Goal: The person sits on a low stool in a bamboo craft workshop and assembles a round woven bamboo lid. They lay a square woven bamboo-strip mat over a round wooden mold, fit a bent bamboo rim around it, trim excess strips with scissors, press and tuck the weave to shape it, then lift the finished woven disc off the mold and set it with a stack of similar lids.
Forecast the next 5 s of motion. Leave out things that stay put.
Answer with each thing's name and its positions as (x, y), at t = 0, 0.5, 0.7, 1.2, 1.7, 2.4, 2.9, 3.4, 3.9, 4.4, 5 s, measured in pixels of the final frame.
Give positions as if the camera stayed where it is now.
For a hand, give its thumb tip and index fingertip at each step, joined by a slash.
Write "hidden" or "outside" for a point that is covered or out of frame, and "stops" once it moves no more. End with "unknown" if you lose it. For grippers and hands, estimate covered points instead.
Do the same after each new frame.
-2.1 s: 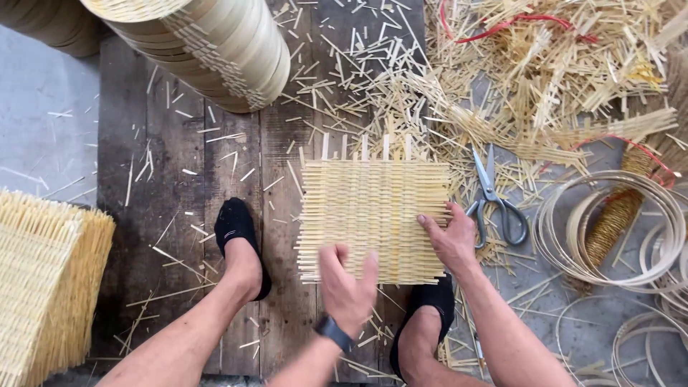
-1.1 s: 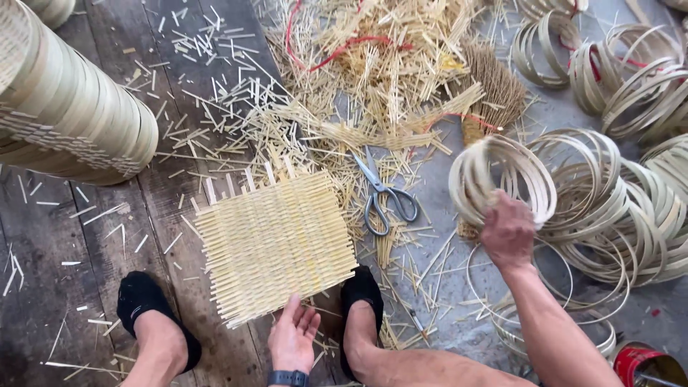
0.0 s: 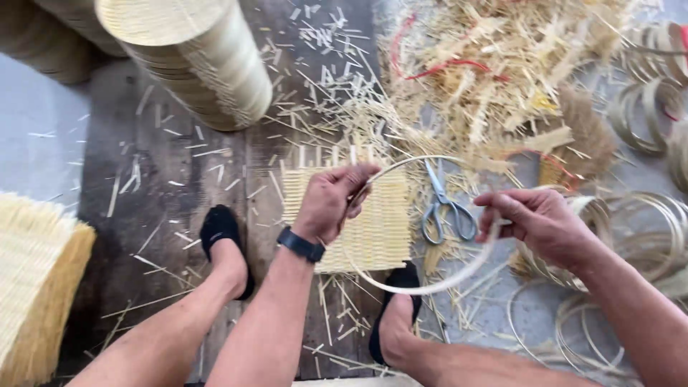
woven bamboo mat: (360, 220) (360, 220) (360, 220) (360, 220) (360, 220) (360, 220) (360, 220) (360, 220) (343, 212) (344, 213) (349, 217)
thin bamboo rim hoop: (421, 224) (377, 268) (387, 267) (345, 185) (345, 203) (338, 228) (343, 223) (347, 233) (343, 224) (344, 224) (347, 229)
left hand: (358, 166)/(377, 167) (322, 166)/(332, 224) (306, 173)/(322, 222) (259, 181)/(283, 185) (279, 191)/(297, 198) (296, 229)/(291, 224) (299, 232)/(293, 228) (302, 237)/(296, 234) (328, 192)/(333, 186) (333, 190)/(333, 186) (338, 190)/(340, 185)
right hand: (499, 199)/(478, 199) (336, 218)/(330, 203) (327, 212)/(327, 204) (418, 167)/(397, 182) (407, 190)/(396, 197) (381, 214)/(387, 207) (386, 217)/(391, 212) (388, 219)/(392, 214) (316, 279)/(312, 233) (317, 278)/(314, 236) (321, 273)/(316, 240)

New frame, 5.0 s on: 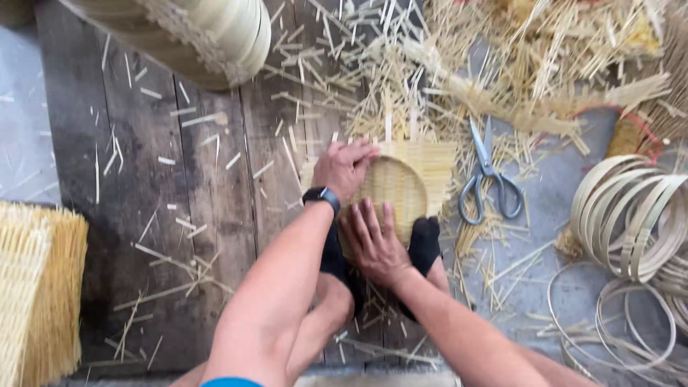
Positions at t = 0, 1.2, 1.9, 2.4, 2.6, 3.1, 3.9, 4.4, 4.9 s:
woven bamboo mat: (389, 191) (375, 208) (369, 209) (374, 206) (376, 207) (373, 193) (389, 197) (385, 194) (386, 201)
round wooden mold: hidden hidden hidden hidden hidden (363, 185) (380, 196) (379, 191) (385, 194)
thin bamboo rim hoop: (384, 201) (373, 209) (369, 210) (374, 206) (375, 205) (363, 188) (380, 196) stops
metal scissors: (488, 173) (488, 173) (488, 173) (488, 173) (488, 173) (479, 180) (479, 225) (441, 188) (451, 185)
left hand: (377, 154)/(379, 146) (379, 143)/(369, 152) (324, 165)/(319, 175) (334, 165)/(325, 168) (376, 169)/(355, 132) (348, 240)/(359, 231) (386, 233)/(391, 190) (390, 218)/(367, 165) (383, 222)/(388, 167)
right hand: (351, 250)/(348, 214) (396, 148)/(397, 155) (339, 149)/(363, 159) (354, 140)/(364, 139) (436, 146)/(442, 133) (477, 216)/(493, 201) (466, 234)/(490, 238) (459, 204)/(466, 194) (462, 194)/(478, 191)

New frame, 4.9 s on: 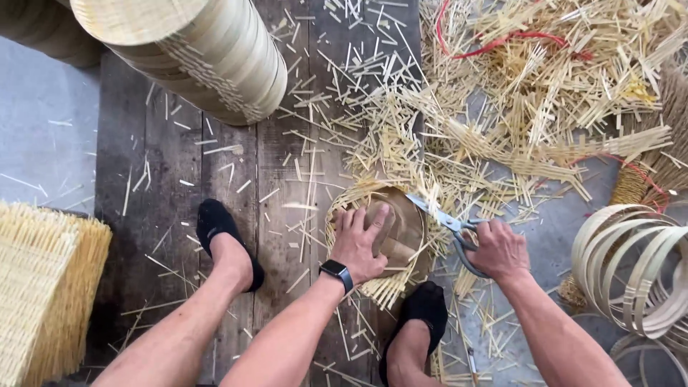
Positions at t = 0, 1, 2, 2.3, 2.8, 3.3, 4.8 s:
round wooden mold: (382, 230) (386, 234) (378, 236) (376, 232) (378, 235) (380, 239) (374, 245)
thin bamboo rim hoop: (378, 231) (384, 234) (378, 236) (376, 232) (378, 235) (380, 239) (374, 245)
metal scissors: (456, 226) (464, 226) (446, 220) (450, 222) (448, 223) (439, 214) (455, 221)
left hand: (380, 256)/(385, 204) (389, 250)/(399, 212) (403, 256)/(378, 199) (399, 245)/(358, 200) (388, 255)/(382, 201) (384, 257)/(400, 212) (383, 285)/(408, 253)
right hand: (465, 235)/(482, 233) (462, 241)/(491, 226) (460, 233)/(476, 225) (463, 236)/(478, 228) (446, 237)/(474, 227) (456, 243)/(461, 219) (471, 230)/(478, 231)

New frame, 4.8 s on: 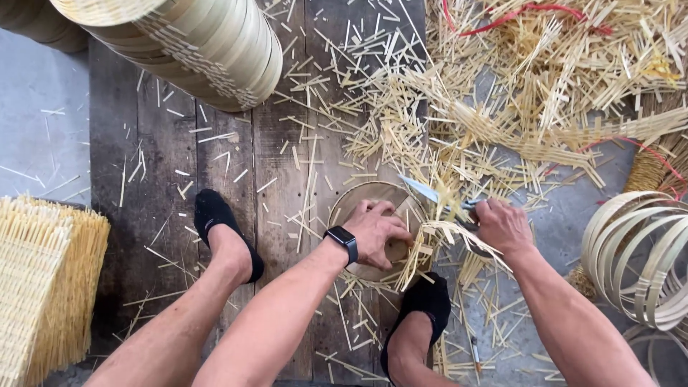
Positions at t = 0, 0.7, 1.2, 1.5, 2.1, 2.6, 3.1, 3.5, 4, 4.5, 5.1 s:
woven bamboo mat: (374, 231) (381, 223) (382, 228) (391, 235) (387, 245) (383, 245) (389, 228) (389, 228) (381, 213) (399, 195) (315, 183)
round wooden mold: (374, 231) (381, 223) (382, 228) (391, 235) (387, 245) (383, 245) (389, 228) (389, 228) (381, 213) (410, 215) (431, 222)
thin bamboo rim hoop: (374, 231) (381, 223) (382, 228) (391, 235) (387, 245) (383, 245) (389, 228) (389, 228) (381, 213) (400, 203) (315, 183)
metal scissors: (457, 206) (528, 180) (554, 197) stops
left hand: (384, 271)/(409, 239) (383, 203)/(367, 178) (383, 174)/(372, 184) (407, 180)/(400, 184) (390, 188)/(388, 185) (350, 213)/(345, 209) (343, 224)/(351, 228) (348, 235)/(350, 232) (357, 242)/(355, 238) (371, 218)/(372, 195) (255, 156)/(273, 183)
right hand: (476, 214)/(484, 215) (509, 216)/(544, 207) (547, 163)/(494, 156) (428, 227)/(434, 227) (431, 217)/(435, 220) (429, 243)/(431, 242) (432, 242)/(424, 241) (432, 238)/(426, 243) (414, 237)/(416, 240) (398, 228)/(410, 216) (463, 244)/(434, 219)

